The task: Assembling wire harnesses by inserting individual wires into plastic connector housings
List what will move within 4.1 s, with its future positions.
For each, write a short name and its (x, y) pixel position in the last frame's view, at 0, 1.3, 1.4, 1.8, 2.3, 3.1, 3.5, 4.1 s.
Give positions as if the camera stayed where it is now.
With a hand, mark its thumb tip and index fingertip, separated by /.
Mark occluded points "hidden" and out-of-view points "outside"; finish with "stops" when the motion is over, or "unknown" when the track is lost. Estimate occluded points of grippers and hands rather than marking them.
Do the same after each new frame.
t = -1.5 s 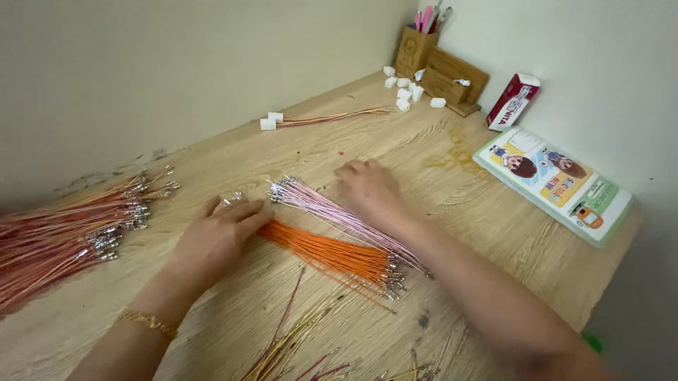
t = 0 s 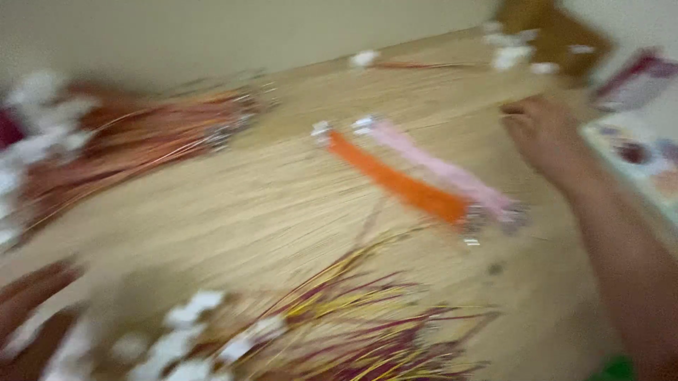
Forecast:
white connector with red and yellow wires: hidden (69, 260) (92, 254) (103, 249) (88, 254) (114, 254) (129, 250) (122, 250)
single orange wire: hidden hidden hidden hidden hidden hidden (277, 147) (226, 214)
right hand: (504, 120)/(502, 113) (311, 217)/(313, 230) (326, 194)/(327, 206) (292, 171)/(297, 181) (305, 136)/(302, 135) (309, 140)/(311, 143) (271, 155)/(282, 154) (145, 240)/(154, 238)

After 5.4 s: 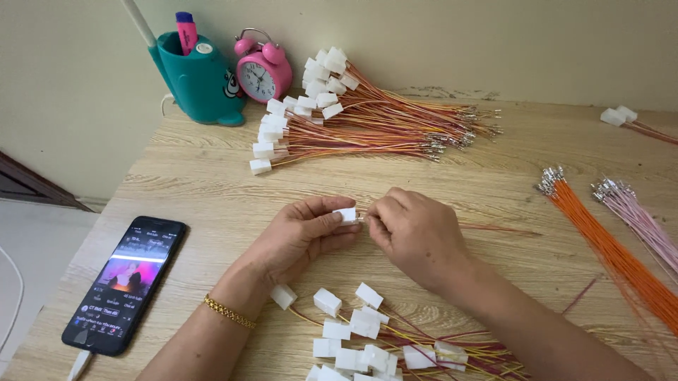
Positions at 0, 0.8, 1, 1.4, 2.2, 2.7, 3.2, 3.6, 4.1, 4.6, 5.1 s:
single orange wire: (462, 226) (453, 225) (454, 227) (449, 226) (431, 219) (431, 219) (433, 220) (435, 223) (432, 221) (437, 224) (430, 224)
single pink wire: hidden hidden hidden hidden hidden hidden hidden outside outside outside (515, 230)
left hand: (341, 217)/(352, 205) (341, 219)/(350, 207) (341, 218)/(349, 206) (344, 218)/(351, 205) (328, 218)/(340, 205) (328, 217)/(340, 205) (329, 219)/(343, 206) (330, 219)/(343, 206) (328, 219)/(341, 206) (335, 218)/(347, 208) (336, 219)/(347, 206)
right hand: (371, 216)/(381, 221) (365, 216)/(374, 225) (365, 220)/(373, 226) (363, 222)/(368, 222) (505, 153)/(497, 149) (617, 204)/(624, 212) (667, 199)/(657, 209) outside (618, 217)/(624, 216) outside (504, 210)/(502, 209)

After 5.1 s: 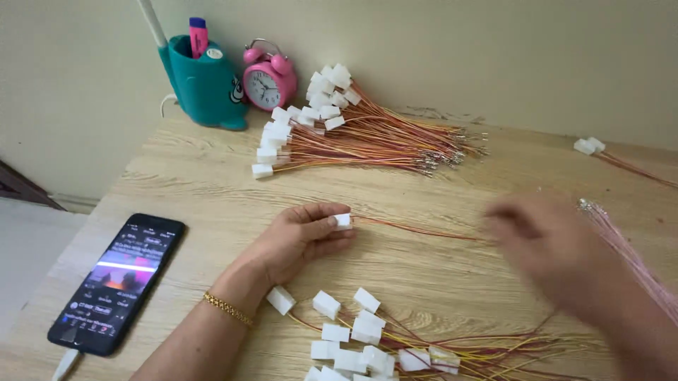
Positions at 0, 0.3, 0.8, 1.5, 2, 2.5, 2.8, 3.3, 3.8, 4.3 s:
white connector with red and yellow wires: (342, 221) (340, 220) (342, 220) (343, 220) (344, 222) (343, 221) (344, 221) (313, 203) stops
single orange wire: (426, 232) (448, 236) (431, 214) (433, 218) (432, 221) (428, 215) (423, 207) (397, 199) stops
single pink wire: (495, 241) (382, 230) (379, 223) (379, 225) (378, 228) (376, 226) (376, 225) (391, 202) stops
white connector with red and yellow wires: (367, 300) (367, 300) (367, 300) (367, 300) (367, 300) (367, 300) (367, 300) (367, 300) (367, 300) (375, 288)
left hand: (337, 222)/(347, 211) (333, 220)/(343, 209) (335, 220)/(346, 211) (338, 221)/(348, 211) (341, 225)/(349, 214) (340, 223)/(348, 213) (341, 223)/(348, 211) (315, 204)/(317, 187) (362, 269)/(378, 251) (362, 291)/(381, 277)
right hand: (493, 222)/(490, 221) (377, 232)/(374, 230) (371, 222)/(373, 223) (367, 223)/(371, 224) (364, 226)/(369, 229) (364, 227)/(365, 228) (364, 226)/(363, 227) (383, 281)/(391, 278) (388, 329)/(408, 323) (394, 357)/(408, 347)

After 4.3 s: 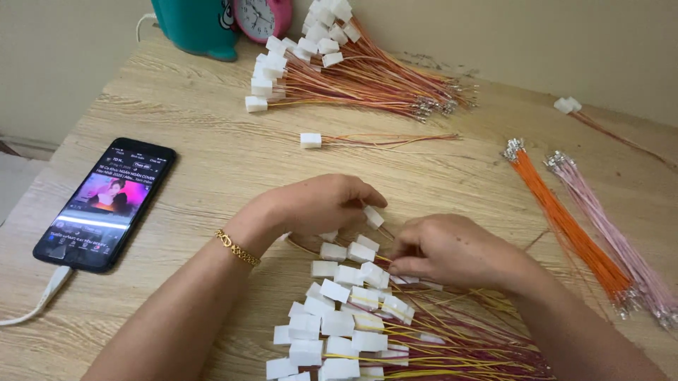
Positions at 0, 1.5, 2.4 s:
white connector with red and yellow wires: (373, 217) (347, 170) (332, 176)
left hand: (363, 217)/(380, 206) (351, 171)/(352, 180) (340, 176)/(344, 177)
right hand: (392, 272)/(404, 266) (496, 221)/(478, 240) (531, 163)/(539, 172)

